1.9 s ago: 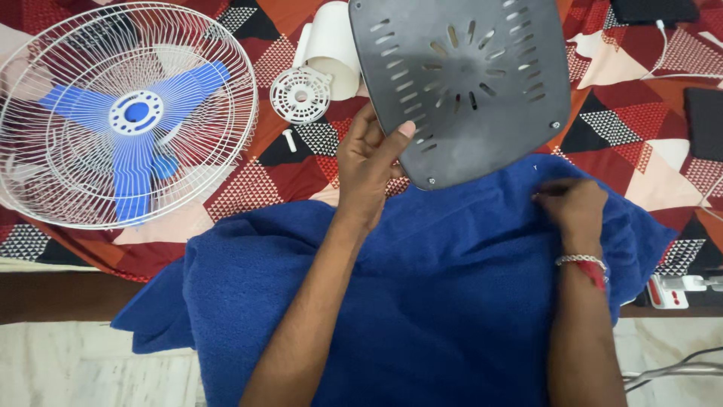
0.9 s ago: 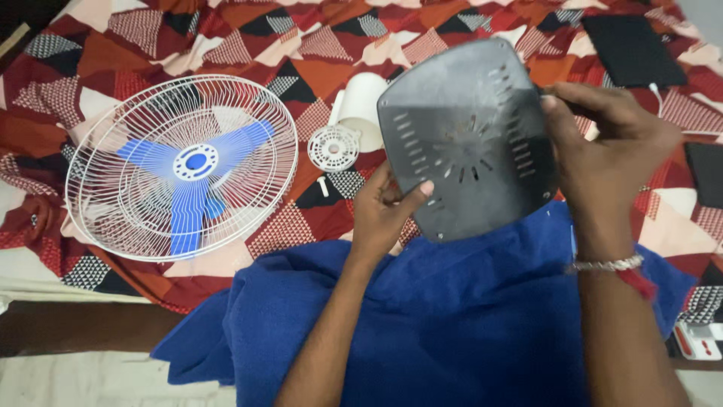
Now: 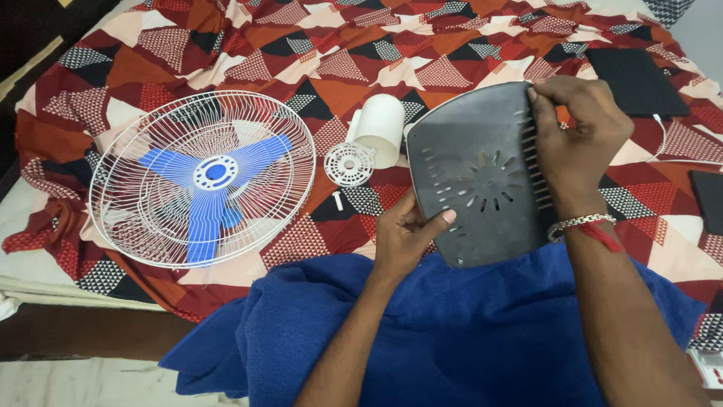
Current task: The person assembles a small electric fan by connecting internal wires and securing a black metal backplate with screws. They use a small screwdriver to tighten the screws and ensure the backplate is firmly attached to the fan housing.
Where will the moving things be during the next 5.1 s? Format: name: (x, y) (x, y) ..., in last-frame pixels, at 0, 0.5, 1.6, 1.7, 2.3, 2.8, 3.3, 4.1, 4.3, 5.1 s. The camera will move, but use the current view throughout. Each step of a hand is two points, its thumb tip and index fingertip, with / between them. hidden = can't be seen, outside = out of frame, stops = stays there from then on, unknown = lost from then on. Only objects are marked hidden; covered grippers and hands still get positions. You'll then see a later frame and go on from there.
fan base with black vented backplate: (486, 177) (484, 177) (484, 170) (485, 170) (486, 170) (493, 170) (491, 172) (497, 173) stops
small silver screw: (530, 85) (526, 83) (527, 85) (529, 86) (528, 86) (537, 84) (539, 87) (546, 89) stops
right hand: (540, 96)/(541, 93) (536, 99)/(536, 87) (608, 202)/(598, 191) (575, 227)/(577, 223) (561, 225)/(569, 225) (653, 152)/(655, 158) (465, 128)/(466, 114) (442, 140)/(435, 131) (439, 141)/(436, 133) (428, 149)/(431, 139)

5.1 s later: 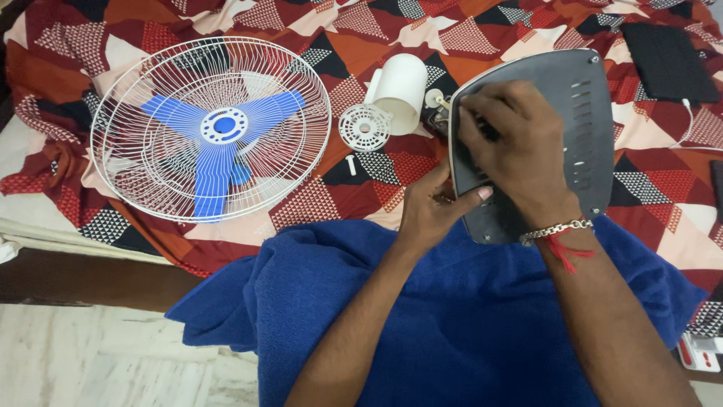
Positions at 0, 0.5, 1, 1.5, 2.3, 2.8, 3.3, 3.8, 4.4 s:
fan base with black vented backplate: (531, 147) (530, 153) (528, 150) (530, 149) (535, 123) (525, 124) stops
small silver screw: (594, 59) (590, 68) (583, 59) (589, 58) (597, 28) (584, 30) (591, 35) (589, 39) (586, 39)
small silver screw: (462, 104) (467, 106) (461, 103) (461, 96) (465, 68) (456, 70) (463, 72) stops
small silver screw: (487, 237) (488, 237) (485, 233) (484, 237) (491, 214) stops
left hand: (486, 193)/(475, 154) (487, 196)/(472, 162) (486, 191)/(464, 153) (452, 133)/(439, 104) (484, 132)/(454, 91) (476, 134)/(447, 96) (482, 137)/(452, 99) stops
right hand: (463, 116)/(468, 105) (471, 127)/(473, 117) (473, 140)/(460, 113) (474, 141)/(460, 112) (634, 202)/(622, 198) (583, 256)/(594, 259) (622, 328)/(618, 313) (683, 273)/(695, 265) (590, 266)/(598, 260)

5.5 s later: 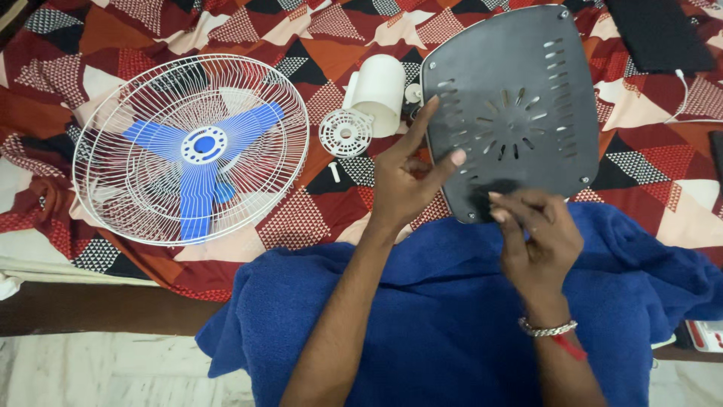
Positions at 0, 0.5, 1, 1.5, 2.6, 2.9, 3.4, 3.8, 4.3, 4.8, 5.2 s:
small thin screwdriver: (517, 215) (517, 225) (510, 224) (497, 217) (500, 217) (498, 210) (494, 207) (478, 184) (483, 195) stops
small silver screw: (471, 215) (472, 210) (472, 210) (472, 208) (475, 206) (471, 203) stops
left hand: (459, 158)/(433, 102) (456, 159)/(423, 97) (456, 159)/(423, 99) (453, 157)/(421, 100) (454, 159)/(426, 114) (451, 158)/(423, 113) stops
right hand: (496, 208)/(501, 196) (500, 214)/(503, 216) (491, 216)/(504, 211) (497, 231)/(494, 211) (482, 205)/(493, 197) (491, 208)/(509, 207) (503, 209)/(512, 208) (482, 218)/(473, 201) (511, 200)/(511, 201) (499, 202)/(497, 199) (492, 203)/(501, 202)

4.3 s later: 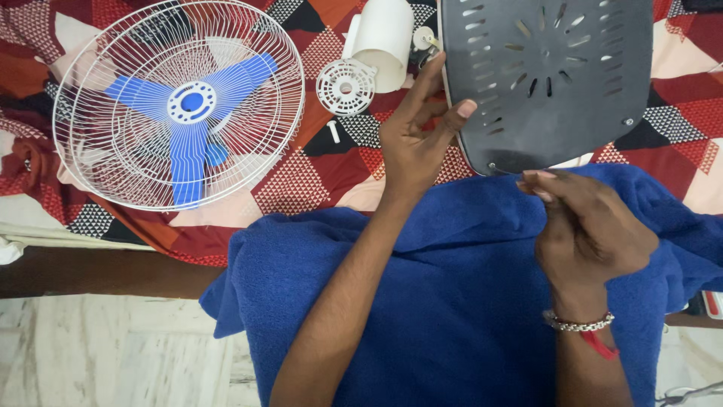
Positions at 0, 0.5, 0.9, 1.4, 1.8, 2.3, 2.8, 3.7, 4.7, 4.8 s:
small thin screwdriver: (515, 175) (516, 178) (515, 175) (520, 175) (529, 177) (534, 180) (528, 175) (519, 177) (507, 177) (509, 175)
right hand: (544, 170)/(544, 171) (529, 172)/(528, 170) (519, 172)/(531, 172) (507, 172)/(519, 164) (505, 167)/(517, 161) (514, 161)/(579, 152) (521, 165)/(548, 159) (515, 167)/(527, 159) (519, 177)/(515, 167) (519, 176)/(517, 167)

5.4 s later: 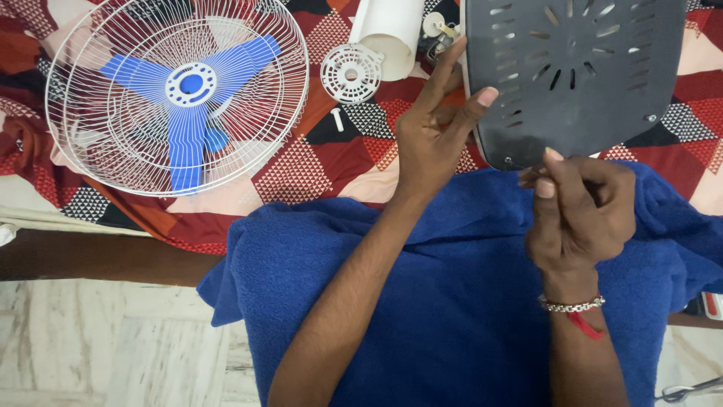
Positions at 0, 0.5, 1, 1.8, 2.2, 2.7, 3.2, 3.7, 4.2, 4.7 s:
fan base with black vented backplate: (572, 49) (568, 48) (574, 54) (572, 49) (565, 53) (560, 64) (560, 77) (556, 80) stops
small thin screwdriver: (535, 168) (535, 165) (538, 170) (541, 169) (531, 180) (525, 189) (522, 187) (526, 186) (516, 181) (518, 179)
left hand: (488, 99)/(455, 43) (485, 97)/(453, 44) (490, 105)/(462, 52) (491, 99)/(460, 46) (491, 99)/(492, 85) (494, 101)/(491, 110) (495, 102)/(490, 114) (493, 104)/(493, 107) (496, 102)/(497, 101) (495, 99)/(498, 103)
right hand: (550, 174)/(550, 156) (549, 161)/(556, 148) (542, 151)/(559, 148) (553, 165)/(566, 164) (549, 192)/(557, 184) (532, 209)/(541, 209) (526, 199)/(524, 185) (524, 206)/(537, 189) (543, 209)/(529, 191) (525, 208)/(533, 186)

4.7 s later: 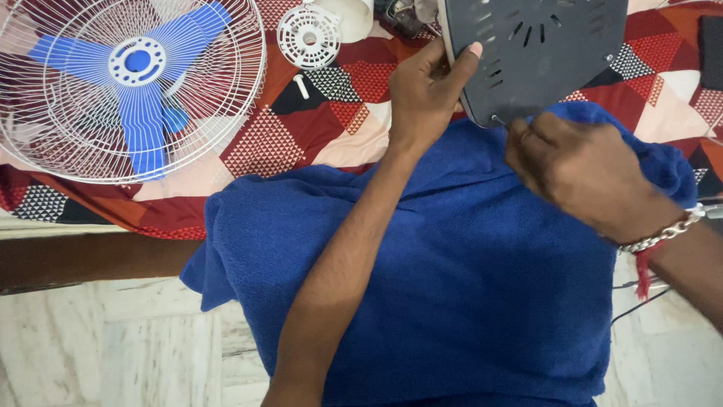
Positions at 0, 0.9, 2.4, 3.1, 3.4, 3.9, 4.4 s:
small thin screwdriver: (505, 125) (514, 128) (524, 129) (510, 125) (508, 130) (507, 127) (512, 131)
left hand: (478, 46)/(479, 52) (480, 53)/(480, 58) (482, 57)/(481, 55) (477, 55)/(476, 61) (477, 58)/(477, 60) (477, 56)/(477, 61) (486, 59)/(483, 52)
right hand: (513, 153)/(519, 130) (508, 126)/(517, 132) (521, 133)/(531, 122) (516, 149)/(527, 124) (514, 157)/(532, 145) (548, 143)/(522, 122) (510, 143)/(512, 131)

